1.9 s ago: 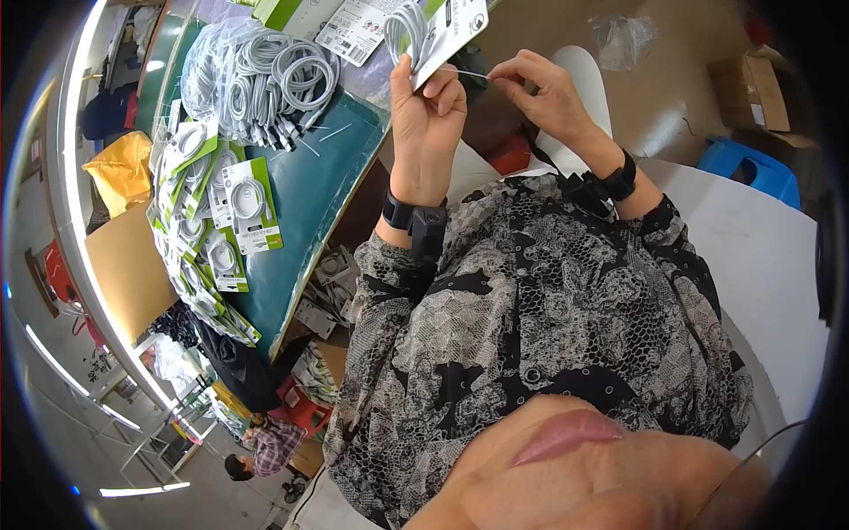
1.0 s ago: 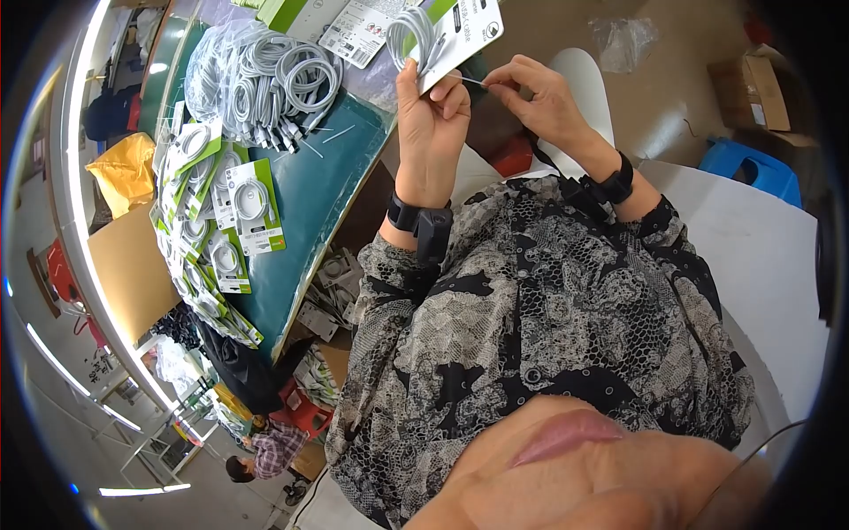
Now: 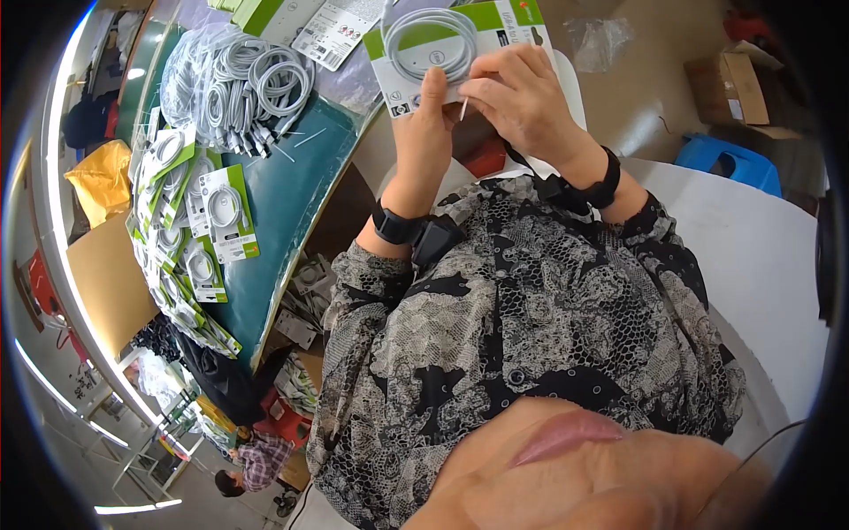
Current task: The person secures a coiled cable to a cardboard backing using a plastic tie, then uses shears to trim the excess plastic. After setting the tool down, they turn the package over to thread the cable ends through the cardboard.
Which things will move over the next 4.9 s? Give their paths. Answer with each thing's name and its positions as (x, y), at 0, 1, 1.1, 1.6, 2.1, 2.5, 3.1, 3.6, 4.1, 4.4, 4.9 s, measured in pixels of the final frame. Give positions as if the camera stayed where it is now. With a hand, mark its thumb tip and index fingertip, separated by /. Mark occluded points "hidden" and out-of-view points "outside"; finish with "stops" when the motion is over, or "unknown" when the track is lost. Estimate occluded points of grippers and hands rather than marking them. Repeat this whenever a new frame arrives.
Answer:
green and white cardboard backing card: (458, 53) (508, 84) (512, 86) (546, 122) (552, 131) (546, 124) (524, 89) (455, 47) (454, 52) (457, 58) (497, 80)
coiled white USB cable: (431, 46) (542, 87) (547, 93) hidden hidden hidden hidden (467, 49) (472, 52) (481, 57) (515, 68)
white plastic zip tie: (464, 106) (466, 68) (471, 63) hidden hidden hidden hidden (498, 77) (494, 89) (496, 92) (480, 77)
left hand: (428, 71)/(436, 56) (494, 118)/(480, 90) (494, 117)/(480, 88) (504, 133)/(513, 110) (509, 137)/(527, 124) (506, 137)/(525, 120) (490, 108)/(495, 78) (459, 77)/(451, 59) (461, 78)/(448, 61) (469, 90)/(455, 73) (496, 107)/(486, 87)
right hand: (484, 90)/(477, 81) (494, 107)/(484, 93) (492, 113)/(484, 98) (531, 138)/(511, 92) (556, 149)/(513, 80) (523, 136)/(502, 102) (517, 126)/(514, 109) (512, 79)/(517, 73) (507, 84)/(504, 73) (511, 84)/(504, 71) (514, 90)/(510, 71)

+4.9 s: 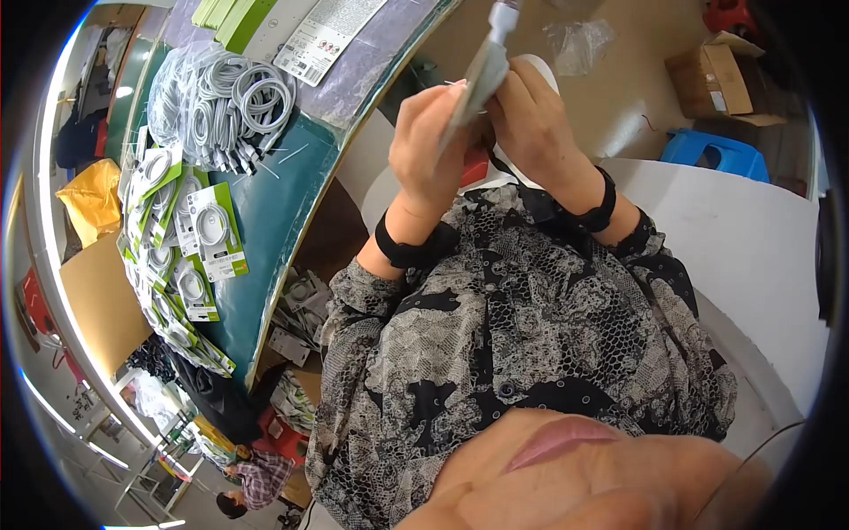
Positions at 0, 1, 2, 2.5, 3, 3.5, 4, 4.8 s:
green and white cardboard backing card: (471, 86) (428, 74) (462, 67) (473, 85) (454, 70) (471, 113) (461, 87) (486, 125)
coiled white USB cable: (488, 73) (426, 69) (450, 62) (462, 73) (441, 63) (467, 112) (466, 90) (489, 126)
white plastic zip tie: (454, 85) (445, 111) (456, 102) (451, 111) (460, 117) hidden hidden hidden
left hand: (471, 114)/(459, 94) (414, 97)/(397, 73) (440, 92)/(433, 77) (431, 83)/(427, 73) (426, 93)/(425, 80) (414, 116)/(440, 105) (412, 101)/(433, 94) (465, 133)/(466, 122)
right hand: (489, 95)/(482, 77) (500, 70)/(495, 53) (476, 103)/(465, 98) (462, 144)/(450, 132) (469, 104)/(458, 89) (505, 81)/(485, 83) (491, 86)/(529, 35) (480, 115)/(482, 99)

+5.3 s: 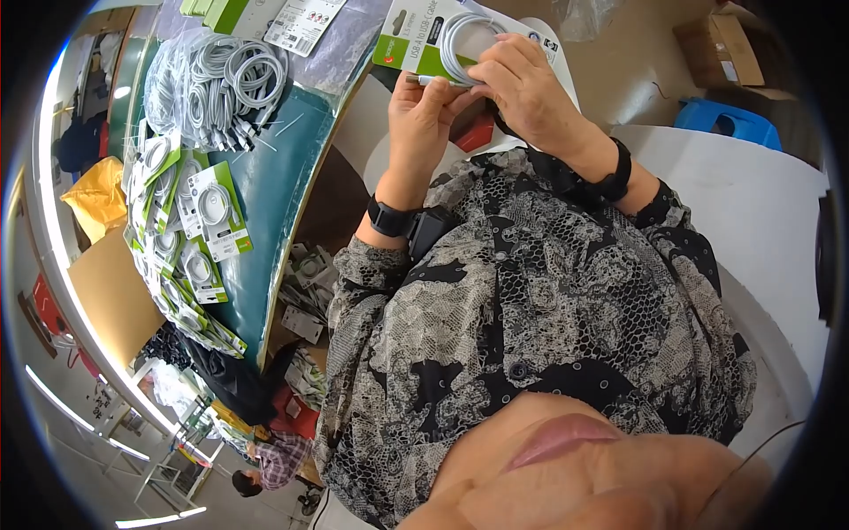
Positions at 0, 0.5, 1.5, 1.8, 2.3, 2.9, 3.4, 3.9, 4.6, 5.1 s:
green and white cardboard backing card: (464, 46) (475, 38) (501, 82) (497, 73) (488, 71) (437, 48) (400, 87) (404, 88) (420, 94) (368, 33)
coiled white USB cable: (474, 48) (489, 46) (517, 85) (511, 76) (502, 68) (456, 48) (411, 87) (418, 87) (431, 92) (362, 31)
white plastic zip tie: hidden hidden hidden hidden hidden hidden (385, 52) (390, 46) (406, 61) hidden
left hand: (443, 78)/(441, 61) (454, 69)/(447, 48) (477, 95)/(482, 76) (483, 95)/(487, 80) (473, 87)/(481, 73) (431, 84)/(428, 59) (385, 124)/(383, 100) (391, 121)/(392, 101) (403, 125)/(407, 107) (353, 81)/(357, 62)
right hand: (485, 89)/(477, 70) (506, 84)/(508, 79) (557, 128)/(546, 98) (549, 116)/(547, 91) (522, 86)/(525, 82) (478, 58)/(479, 49) outside outside outside outside

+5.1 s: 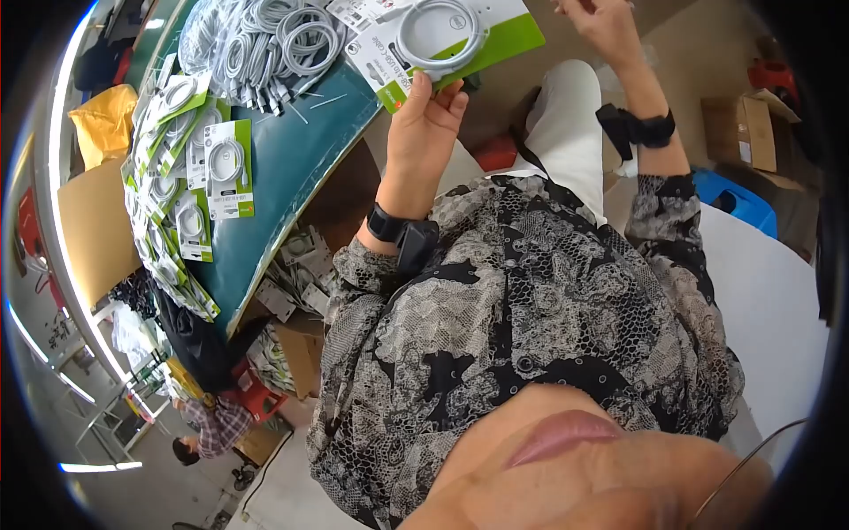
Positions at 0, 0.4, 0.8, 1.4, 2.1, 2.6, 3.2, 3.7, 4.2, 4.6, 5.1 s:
green and white cardboard backing card: (444, 37) (463, 24) (423, 12) (426, 9) (437, 12) (486, 24) (496, 30) (499, 30) (498, 40) stops
coiled white USB cable: (439, 33) (440, 21) hidden hidden (429, 13) (466, 20) (468, 31) (473, 33) (493, 32) (505, 36) (507, 37)
white plastic zip tie: hidden (500, 52) (481, 50) (483, 48) (478, 50) (503, 50) hidden hidden (536, 75) (516, 85) (512, 92)
left hand: (417, 78)/(425, 61) (415, 60)/(437, 47) (402, 50)/(424, 47) (415, 54)/(430, 53) (414, 55)/(436, 53) (430, 58)/(466, 46) (430, 63)/(462, 58) (437, 63)/(468, 61) (458, 71)/(489, 62) (484, 74)/(493, 61) (485, 78)/(493, 61)
right hand: outside (521, 62)/(517, 49) (514, 40)/(518, 38) (517, 52)/(521, 48) (510, 51)/(516, 47) (513, 62)/(495, 48) (514, 56)/(509, 44) (515, 58)/(514, 51) (528, 73)/(525, 51) stops

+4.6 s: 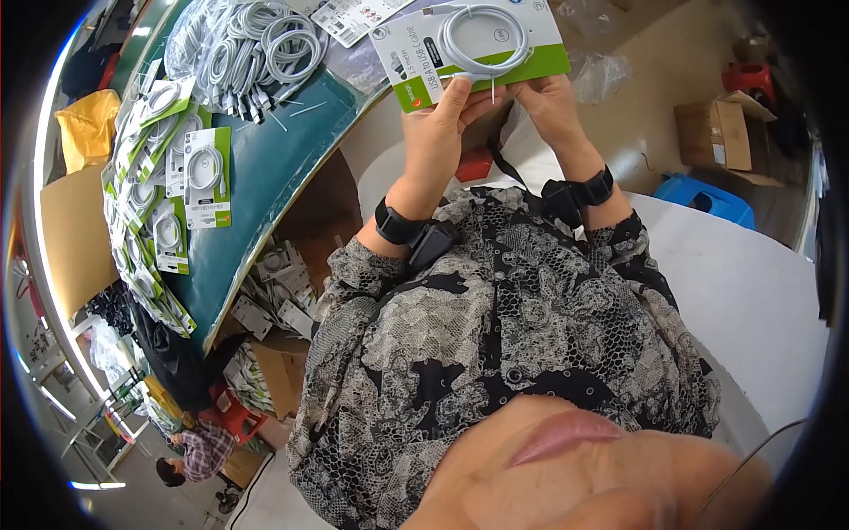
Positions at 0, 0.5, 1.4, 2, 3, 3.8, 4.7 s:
green and white cardboard backing card: (470, 50) (474, 48) (403, 118) (320, 65) (330, 109) (305, 15) (328, 5)
coiled white USB cable: (484, 41) (486, 43) (417, 123) (333, 76) (341, 117) (307, 14) (344, 4)
white plastic zip tie: hidden hidden (400, 72) hidden (324, 80) hidden hidden
white plastic zip tie: (494, 90) (489, 97) (392, 108) (328, 123) hidden (321, 62) (367, 52)
left hand: (463, 78)/(471, 66) (463, 82)/(471, 66) (383, 157)/(371, 122) (299, 108)/(290, 80) (316, 133)/(314, 117) (292, 52)/(296, 35) (326, 45)/(331, 24)
right hand: (508, 77)/(503, 58) (506, 78)/(507, 55) (401, 10)/(391, 2) outside outside outside outside

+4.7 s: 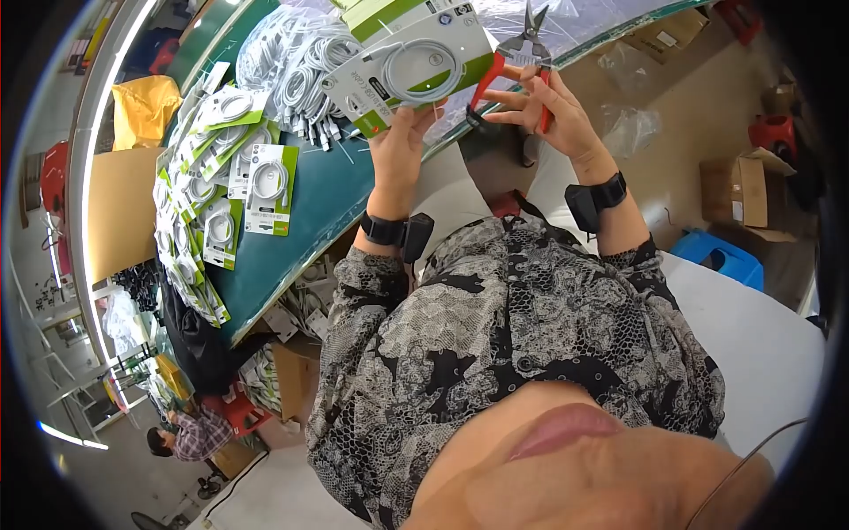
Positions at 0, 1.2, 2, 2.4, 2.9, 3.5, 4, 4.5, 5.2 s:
green and white cardboard backing card: (409, 69) (425, 47) (417, 63) (416, 64) (418, 67) (412, 69) (418, 68) (436, 67) (438, 80)
coiled white USB cable: (422, 70) (429, 40) (435, 53) (432, 56) (431, 60) (425, 62) (431, 61) (449, 62) (452, 72)
white plastic zip tie: hidden hidden (421, 28) (419, 31) (409, 35) (399, 39) (400, 37) (416, 32) (428, 42)
white plastic zip tie: (436, 117) (457, 87) (451, 90) (449, 94) (445, 101) (442, 109) (442, 111) (458, 114) (462, 122)
red-handled shears: (521, 64) (482, 81) (468, 59) (465, 62) (461, 70) (542, 9) outside outside outside
left hand: (404, 105)/(409, 86) (421, 79)/(442, 68) (425, 89)/(421, 71) (424, 93)/(415, 74) (433, 98)/(425, 83) (409, 96)/(415, 82) (413, 97)/(417, 81) (429, 97)/(435, 82) (431, 106)/(443, 93)
right hand: (542, 79)/(524, 76) (507, 93)/(474, 68) (493, 86)/(503, 48) (484, 87)/(497, 52) (477, 92)/(493, 57) (541, 25)/(557, 6) outside (508, 57)/(505, 48) (478, 99)/(462, 88)

